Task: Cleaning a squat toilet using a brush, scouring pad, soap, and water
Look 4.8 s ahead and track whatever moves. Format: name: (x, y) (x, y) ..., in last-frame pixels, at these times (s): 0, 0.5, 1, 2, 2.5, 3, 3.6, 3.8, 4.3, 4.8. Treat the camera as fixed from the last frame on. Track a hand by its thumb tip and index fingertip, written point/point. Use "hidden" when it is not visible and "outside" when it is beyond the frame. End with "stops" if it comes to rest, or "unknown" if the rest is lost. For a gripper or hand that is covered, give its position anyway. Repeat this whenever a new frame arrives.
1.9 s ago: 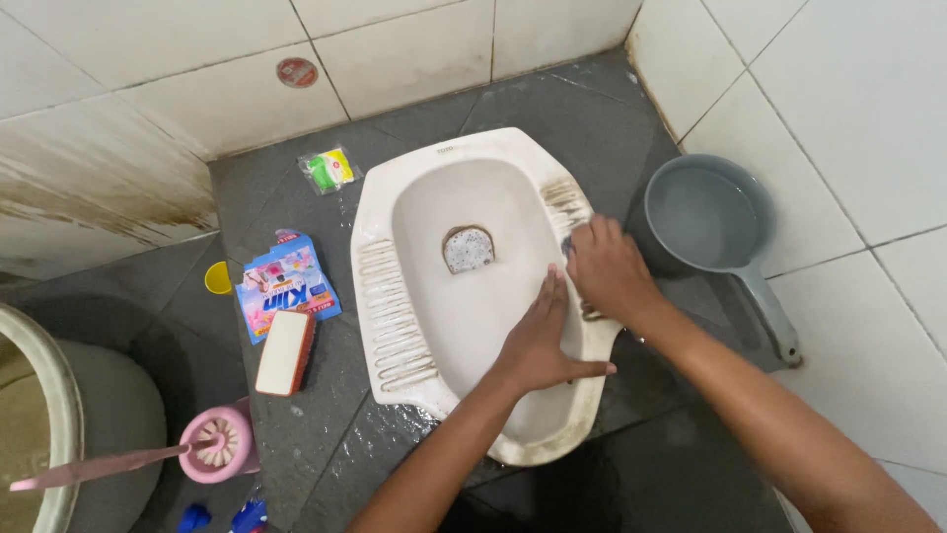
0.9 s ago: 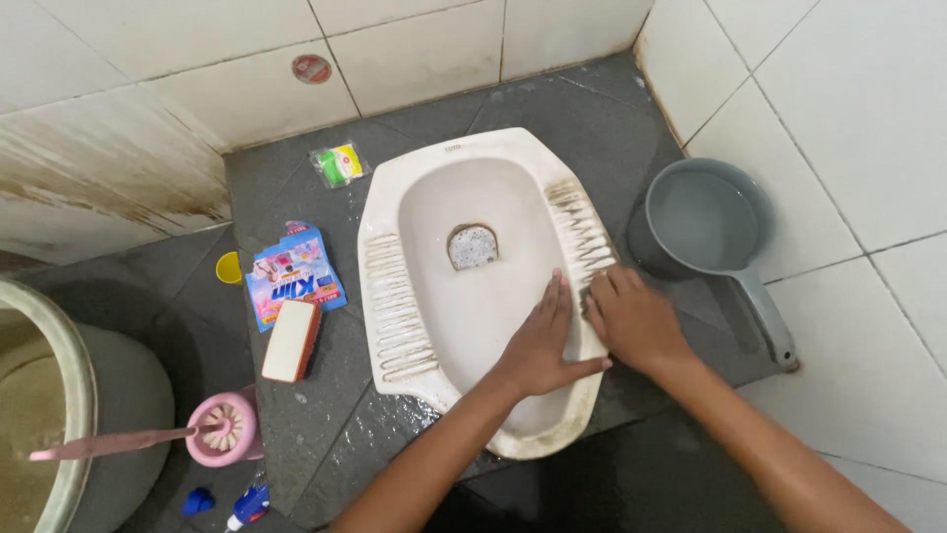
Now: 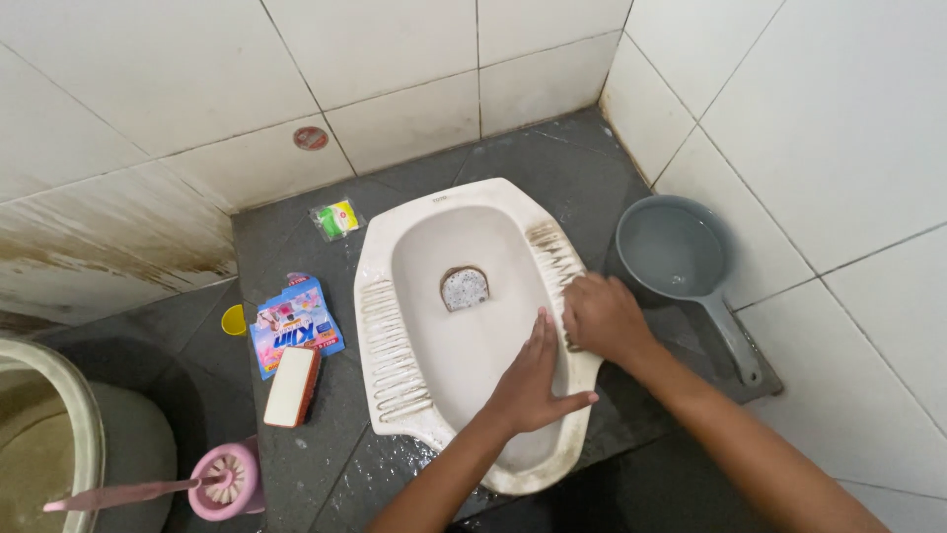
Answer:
left hand: (599, 401)/(550, 321) (607, 432)/(556, 325) (608, 435)/(557, 328) (610, 433)/(558, 328) (611, 435)/(562, 333) (603, 432)/(562, 332) (609, 420)/(560, 320) (609, 415)/(556, 318) stops
right hand: (564, 309)/(574, 309) (566, 298)/(574, 297) (565, 286)/(574, 281) (556, 282)/(563, 276) (564, 281)/(573, 282) (574, 288)/(586, 287) (568, 309)/(579, 303) (573, 349)/(583, 343) stops

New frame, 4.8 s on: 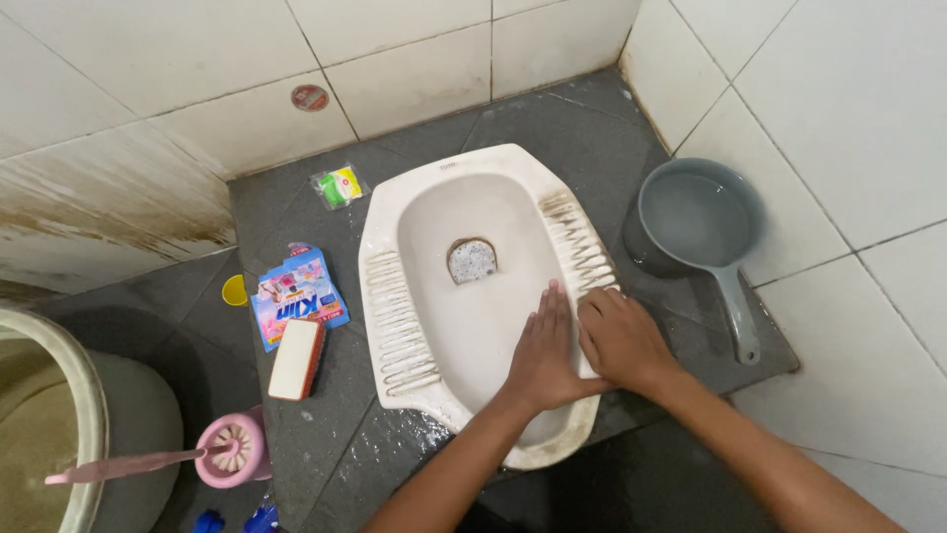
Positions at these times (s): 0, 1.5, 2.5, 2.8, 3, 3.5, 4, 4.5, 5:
small dark scouring pad: hidden hidden (549, 198) (582, 257) (566, 219) (574, 239) (576, 243) (567, 220) hidden
left hand: (616, 390)/(563, 294) (627, 403)/(567, 299) (647, 328)/(554, 272) (648, 324)/(555, 268) stops
right hand: (579, 328)/(587, 326) (579, 327)/(586, 325) (542, 194)/(554, 197) (569, 256)/(586, 260) (559, 218)/(572, 221) (567, 239)/(576, 241) (569, 242)/(576, 240) (562, 219)/(574, 207) (546, 184)/(554, 178)

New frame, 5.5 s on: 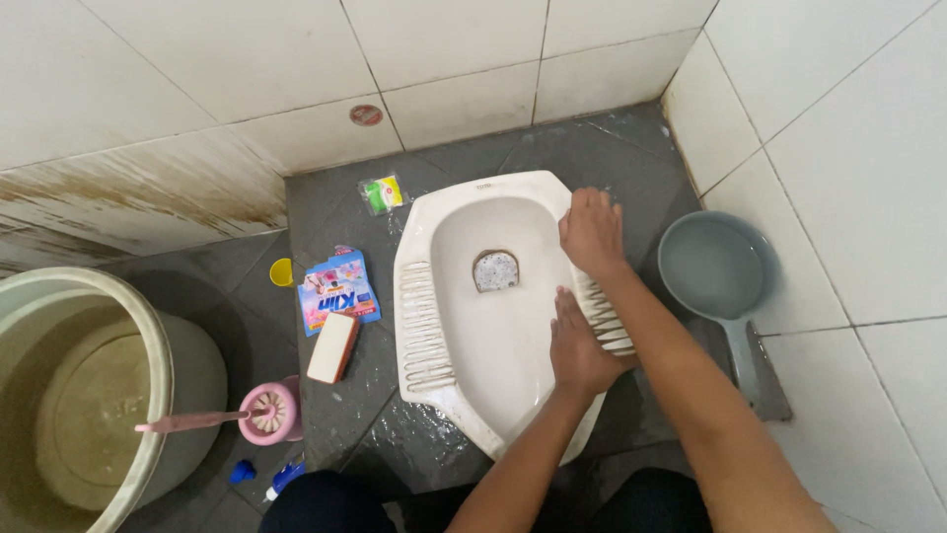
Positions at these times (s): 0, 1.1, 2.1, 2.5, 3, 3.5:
left hand: (647, 362)/(568, 291) (633, 353)/(570, 290) (621, 352)/(569, 294) (621, 352)/(569, 294) (619, 353)/(566, 294) (622, 382)/(565, 296)
right hand: (570, 213)/(574, 211) (580, 251)/(588, 248) (585, 253)/(593, 250) (568, 211)/(572, 210) (569, 247)/(578, 240) (590, 307)/(601, 306)

